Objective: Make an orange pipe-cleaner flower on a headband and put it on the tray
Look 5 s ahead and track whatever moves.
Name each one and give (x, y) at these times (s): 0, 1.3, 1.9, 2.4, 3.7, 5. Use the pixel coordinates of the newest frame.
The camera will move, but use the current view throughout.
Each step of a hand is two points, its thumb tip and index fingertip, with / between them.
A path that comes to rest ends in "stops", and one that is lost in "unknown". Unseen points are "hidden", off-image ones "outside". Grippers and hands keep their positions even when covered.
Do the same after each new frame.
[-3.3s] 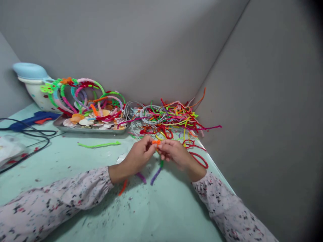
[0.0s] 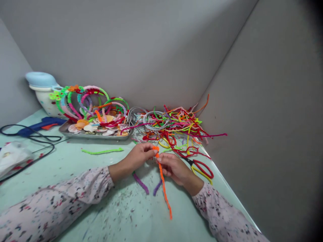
right hand: (158, 159)/(159, 162) (161, 153)/(161, 156) (160, 152)/(160, 151) (160, 154)/(158, 150) (161, 152)/(159, 151) (163, 152)/(160, 156)

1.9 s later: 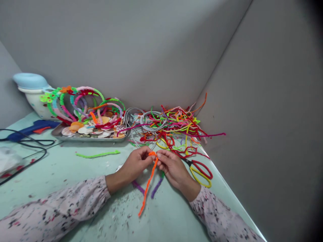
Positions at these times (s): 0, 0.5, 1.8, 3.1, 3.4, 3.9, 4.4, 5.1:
right hand: (157, 155)/(157, 154) (157, 157)/(155, 153) (159, 155)/(156, 154) (161, 155)/(157, 159) stops

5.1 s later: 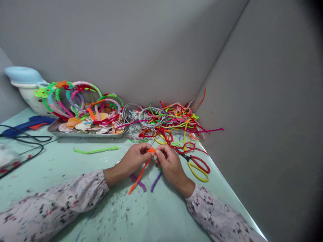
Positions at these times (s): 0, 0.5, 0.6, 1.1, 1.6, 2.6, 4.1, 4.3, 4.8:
left hand: (154, 154)/(153, 155) (152, 154)/(153, 156) (152, 154)/(154, 155) (152, 153)/(154, 154) (152, 153)/(153, 155) (153, 152)/(153, 154) (155, 150)/(156, 148) (156, 150)/(157, 147) (154, 149)/(152, 152)
right hand: (158, 151)/(156, 153) (159, 155)/(157, 156) (158, 155)/(157, 156) (159, 152)/(158, 156) (159, 155)/(155, 152) (159, 153)/(158, 156) (150, 157)/(152, 162) (151, 156)/(152, 162) (157, 156)/(158, 159)

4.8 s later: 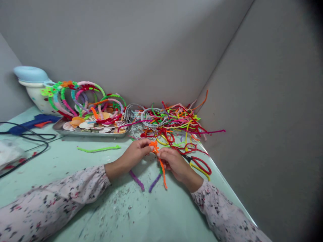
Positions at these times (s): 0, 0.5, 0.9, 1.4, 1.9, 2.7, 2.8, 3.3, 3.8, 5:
right hand: (159, 155)/(160, 158) (155, 153)/(155, 158) (159, 152)/(159, 155) (161, 150)/(160, 153) (160, 153)/(158, 150) (160, 155)/(156, 152) (160, 153)/(156, 152) (161, 152)/(158, 151) (162, 152)/(160, 153) (161, 152)/(160, 154)

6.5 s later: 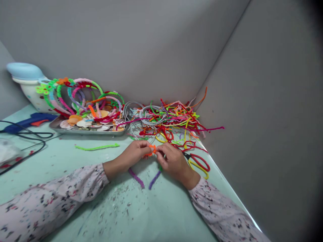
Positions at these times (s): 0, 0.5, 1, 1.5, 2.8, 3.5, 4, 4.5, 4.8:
orange pipe cleaner: (152, 149) (153, 148) (153, 147) (154, 147) (155, 148) (155, 148) (155, 146) (158, 143) (158, 138)
left hand: (153, 149)/(152, 153) (154, 149)/(151, 153) (154, 150)/(153, 152) (154, 148)/(154, 151) (154, 149)/(153, 152) (156, 149)/(153, 154) (153, 148)/(154, 151) (156, 151)/(156, 147) (156, 147)/(156, 143)
right hand: (159, 153)/(155, 152) (158, 151)/(156, 152) (157, 150)/(158, 155) (159, 150)/(158, 152) (160, 148)/(159, 150) (160, 148)/(160, 150) (161, 146)/(158, 145) (162, 145)/(162, 146) (162, 144)/(163, 143)

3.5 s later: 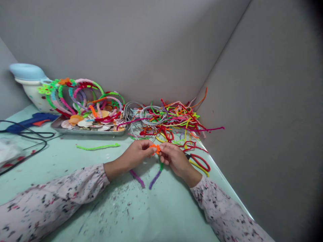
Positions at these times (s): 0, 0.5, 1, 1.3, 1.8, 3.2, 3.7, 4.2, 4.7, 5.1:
orange pipe cleaner: (156, 149) (155, 146) (158, 143) (158, 138) (154, 144) (158, 151) (159, 150) (156, 151) (154, 154) (154, 153)
left hand: (156, 149)/(154, 154) (154, 148)/(154, 151) (157, 151)/(157, 148) (157, 147)/(157, 143) (155, 148)/(155, 150) (153, 153)/(154, 156) (155, 152)/(157, 154) (151, 151)/(153, 153) (152, 154)/(152, 157) (151, 153)/(150, 156)
right hand: (161, 148)/(160, 150) (161, 146)/(158, 145) (162, 145)/(162, 147) (163, 144)/(164, 143) (159, 147)/(158, 143) (161, 153)/(155, 150) (160, 151)/(159, 150) (161, 151)/(155, 148) (160, 154)/(160, 157) (161, 153)/(162, 156)

